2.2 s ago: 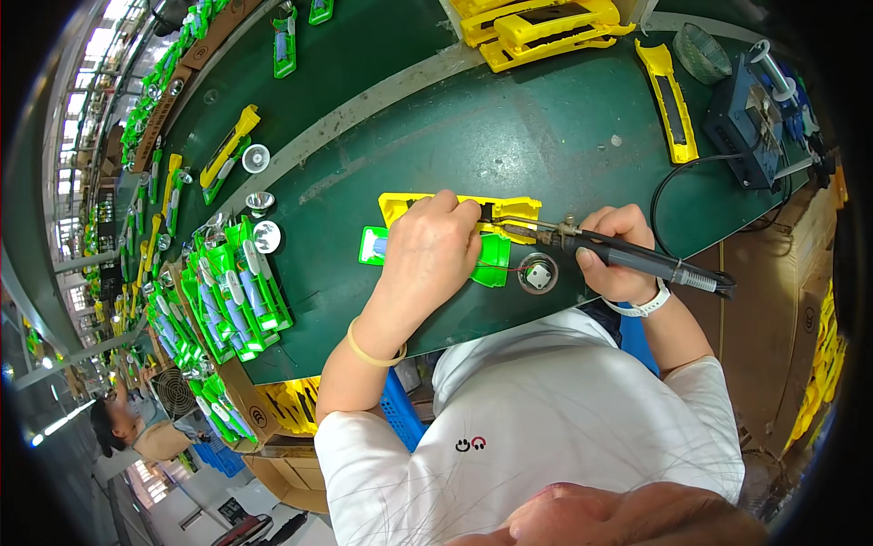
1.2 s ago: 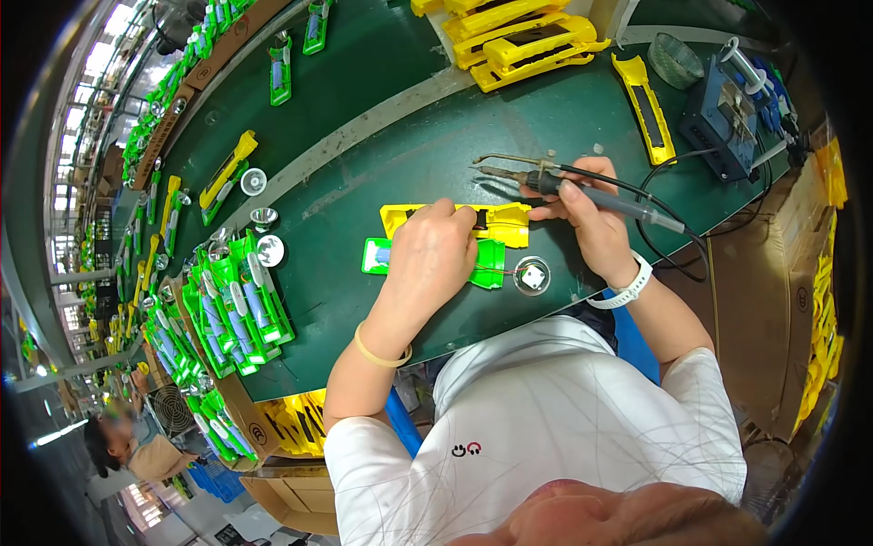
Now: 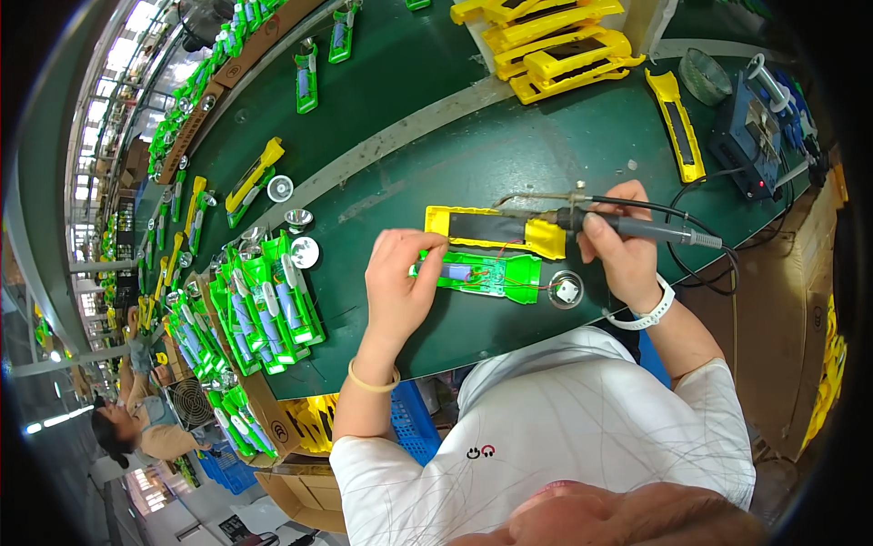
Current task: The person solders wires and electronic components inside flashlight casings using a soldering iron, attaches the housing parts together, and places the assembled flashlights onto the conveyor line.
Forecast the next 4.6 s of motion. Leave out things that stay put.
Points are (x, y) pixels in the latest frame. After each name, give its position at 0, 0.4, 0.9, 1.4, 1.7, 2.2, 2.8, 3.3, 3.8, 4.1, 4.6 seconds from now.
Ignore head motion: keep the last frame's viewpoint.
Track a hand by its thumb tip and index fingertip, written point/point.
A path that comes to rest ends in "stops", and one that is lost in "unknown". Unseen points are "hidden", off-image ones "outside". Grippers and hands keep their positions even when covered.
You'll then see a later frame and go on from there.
grey soldering iron: (607, 224) (555, 233) (553, 234) (552, 234) (563, 229) (645, 178) (705, 155) (661, 143) (665, 153) (675, 150) (643, 139)
yellow flashlight housing half: (494, 231) (476, 228) (474, 231) (472, 229) (479, 229) (492, 231) (485, 229) (503, 235) (503, 235) (505, 232) (511, 259)
yellow flashlight housing half: (677, 127) (677, 127) (677, 127) (677, 127) (677, 127) (636, 130) (620, 141) (575, 164) (575, 142) (570, 127) (555, 135)
left hand: (441, 248)/(439, 242) (436, 244)/(442, 236) (442, 239)/(442, 232) (443, 238)/(443, 229) (439, 235)/(440, 231) (433, 238)/(435, 229) (431, 236)/(430, 230) (527, 175)/(530, 136) (523, 131)/(522, 116) (449, 203)/(443, 194) (455, 296)/(458, 261)
right hand: (585, 220)/(597, 206) (523, 236)/(544, 223) (526, 236)/(545, 224) (519, 238)/(537, 224) (544, 233)/(556, 220) (663, 171)/(654, 159) (682, 138)/(686, 131) (649, 139)/(634, 134) (652, 141)/(649, 136) (666, 133)/(659, 135) (661, 126)/(638, 115)

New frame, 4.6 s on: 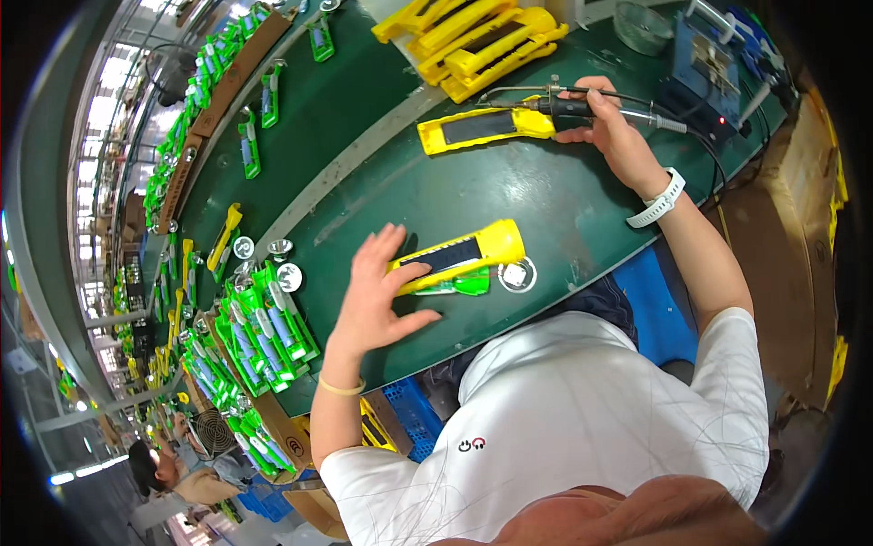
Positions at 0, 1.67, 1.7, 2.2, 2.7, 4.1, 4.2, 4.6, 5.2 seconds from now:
grey soldering iron: (580, 108) (575, 138) (579, 140) (600, 244) (589, 204) (575, 228) (576, 228) (583, 228) (586, 227)
yellow flashlight housing half: (457, 255) (293, 118) stops
yellow flashlight housing half: (484, 127) (447, 202) stops
green flashlight casing with battery and reflector: (269, 98) (461, 248) (459, 246) (455, 236) stops
left hand: (424, 298)/(417, 266) (436, 275)/(424, 230) (429, 276)/(419, 232) (450, 243)/(435, 215) (446, 241)/(436, 220) (448, 257)/(443, 249) (447, 257)/(442, 250) (427, 262)/(403, 242) (449, 265)/(460, 251)
right hand: (593, 90)/(571, 85) (562, 132)/(551, 135) (572, 128)/(559, 131) (568, 244)/(590, 226) (586, 203)/(591, 189) (551, 234)/(565, 216) (554, 231)/(569, 213) (561, 224)/(578, 211) (564, 222)/(582, 213)

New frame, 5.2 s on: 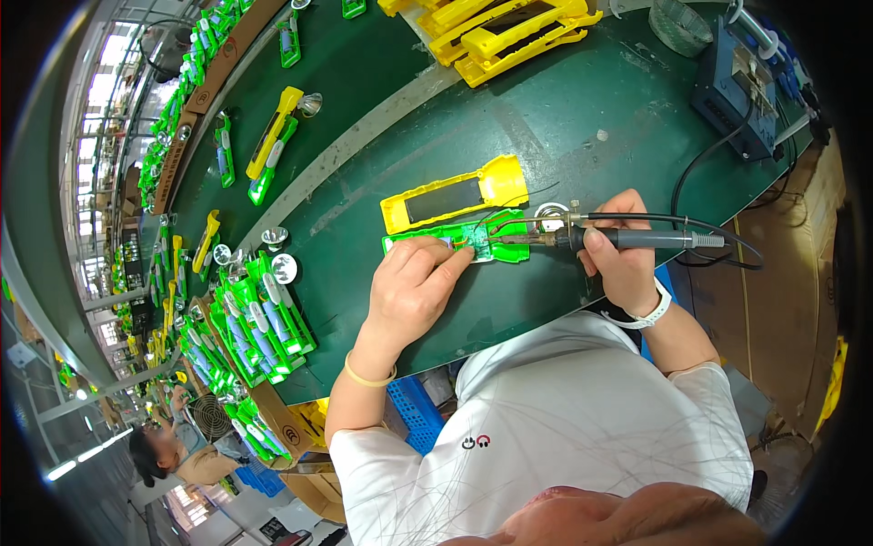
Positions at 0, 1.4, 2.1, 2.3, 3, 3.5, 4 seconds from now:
grey soldering iron: (604, 239) (656, 204) (608, 207) (599, 203) (606, 189) (597, 209) (597, 209)
yellow flashlight housing half: (453, 197) (453, 197) (464, 212) stops
left hand: (454, 265)/(467, 254) (479, 199)/(472, 191) (475, 230)/(476, 223) (473, 235)/(476, 226) (471, 229)/(474, 220) stops
right hand: (582, 232)/(601, 223) (668, 194)/(664, 185) (589, 206)/(604, 187) (574, 207)/(591, 191) (591, 179)/(600, 173) (569, 214)/(585, 199) (571, 211)/(587, 198)

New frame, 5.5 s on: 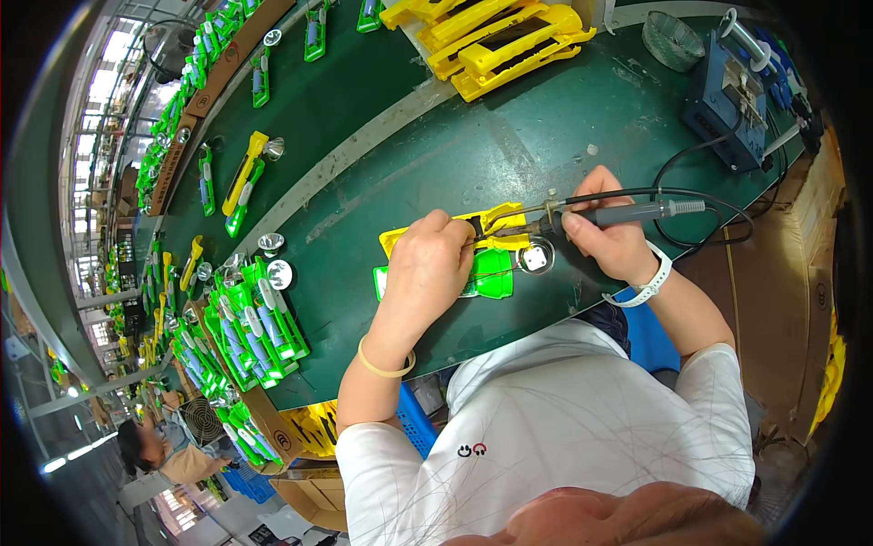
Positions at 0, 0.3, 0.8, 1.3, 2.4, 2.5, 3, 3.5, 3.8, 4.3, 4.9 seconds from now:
grey soldering iron: (589, 218) (581, 220) (572, 190) (556, 185) (568, 191) (570, 197) (507, 228) (500, 233) (510, 226) (625, 9) (696, 49)
yellow flashlight housing half: (460, 229) (459, 228) (459, 229) (457, 231) (458, 240) (458, 240) (434, 239) (429, 243) (435, 242) (449, 239) (450, 239)
yellow flashlight housing half: hidden hidden hidden hidden (515, 46) (515, 46) (515, 46) (515, 46) (515, 46) (516, 41) (569, 37)
left hand: (464, 243)/(465, 235) (464, 242)/(465, 235) (463, 238)/(464, 231) (464, 239)/(463, 236) (424, 281)/(413, 268) (420, 285)/(410, 271) (400, 256)/(401, 248) stops
right hand: (563, 220)/(577, 206) (551, 227)/(566, 210) (549, 185)/(553, 168) (532, 181)/(532, 168) (548, 188)/(554, 173) (550, 198)/(560, 180) (481, 238)/(501, 219) (473, 244)/(491, 225) (497, 226)/(512, 208) outside (717, 65)/(695, 30)

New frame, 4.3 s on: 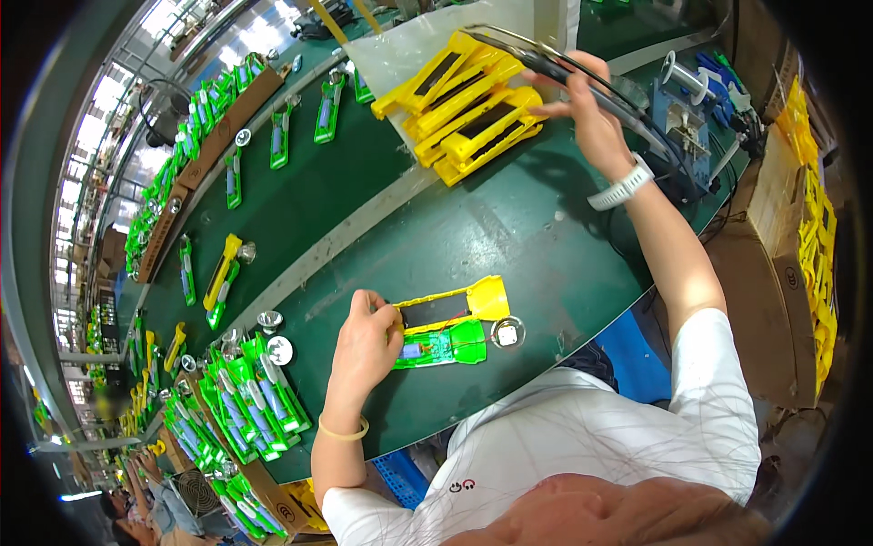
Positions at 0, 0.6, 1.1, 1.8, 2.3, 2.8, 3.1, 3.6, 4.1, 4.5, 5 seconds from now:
grey soldering iron: (580, 85) (640, 106) (628, 242) (556, 239) (533, 256) (556, 239) (596, 240) (591, 271) (542, 296) (538, 311) (543, 299)
yellow flashlight housing half: (445, 307) (448, 308) (454, 344) (286, 207) (278, 231) stops
green flashlight casing with battery and reflector: (434, 347) (434, 347) (437, 356) (285, 239) (280, 255) stops
yellow flashlight housing half: (491, 126) (536, 119) (517, 264) (476, 235) (419, 293) stops
green flashlight casing with battery and reflector: (280, 136) (280, 136) (280, 136) (280, 136) (269, 134) (468, 363) (462, 316) (431, 329) stops
yellow flashlight housing half: hidden (513, 135) (579, 219) stops
left hand: (393, 328)/(395, 323) (393, 327)/(394, 321) (411, 357)/(406, 334) (284, 248)/(270, 228) (284, 156)/(252, 150) (435, 399)/(416, 351) (429, 358)/(408, 315) (406, 354)/(394, 315) (434, 344)/(431, 340) (428, 344)/(423, 336) (425, 343)/(422, 335)
right hand: (573, 77)/(558, 58) (658, 116)/(638, 88) (647, 251)/(618, 213) (572, 255)/(550, 232) (558, 272)/(535, 253) (573, 247)/(547, 222) (616, 242)/(587, 218) (588, 260)/(587, 249) (516, 301)/(531, 282) (510, 319)/(521, 306) (518, 304)/(528, 288)

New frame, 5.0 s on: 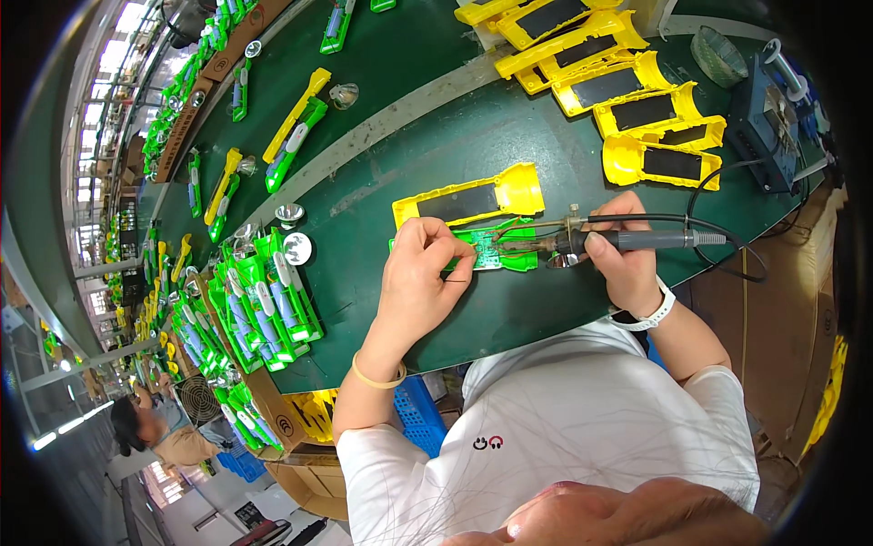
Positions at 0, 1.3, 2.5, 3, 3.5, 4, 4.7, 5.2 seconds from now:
grey soldering iron: (610, 242) (629, 248) (612, 257) (651, 220) (653, 219) (649, 208) (615, 175) (617, 198)
yellow flashlight housing half: (467, 201) (467, 201) (467, 201) (467, 201) (477, 194) (479, 213) (477, 227) (476, 230)
left hand: (463, 261)/(462, 252) (435, 277)/(413, 259) (460, 279)/(474, 263) (525, 247)/(526, 234) (481, 219)/(477, 210) (483, 232)/(485, 221) (493, 244)/(494, 234) (489, 246)/(489, 237)
right hand: (581, 240)/(596, 224) (609, 245)/(623, 227) (584, 258)/(600, 241) (659, 215)/(655, 206) (657, 210)/(655, 203) (618, 208)/(631, 185) (611, 172)/(610, 154) (578, 223)/(592, 200)

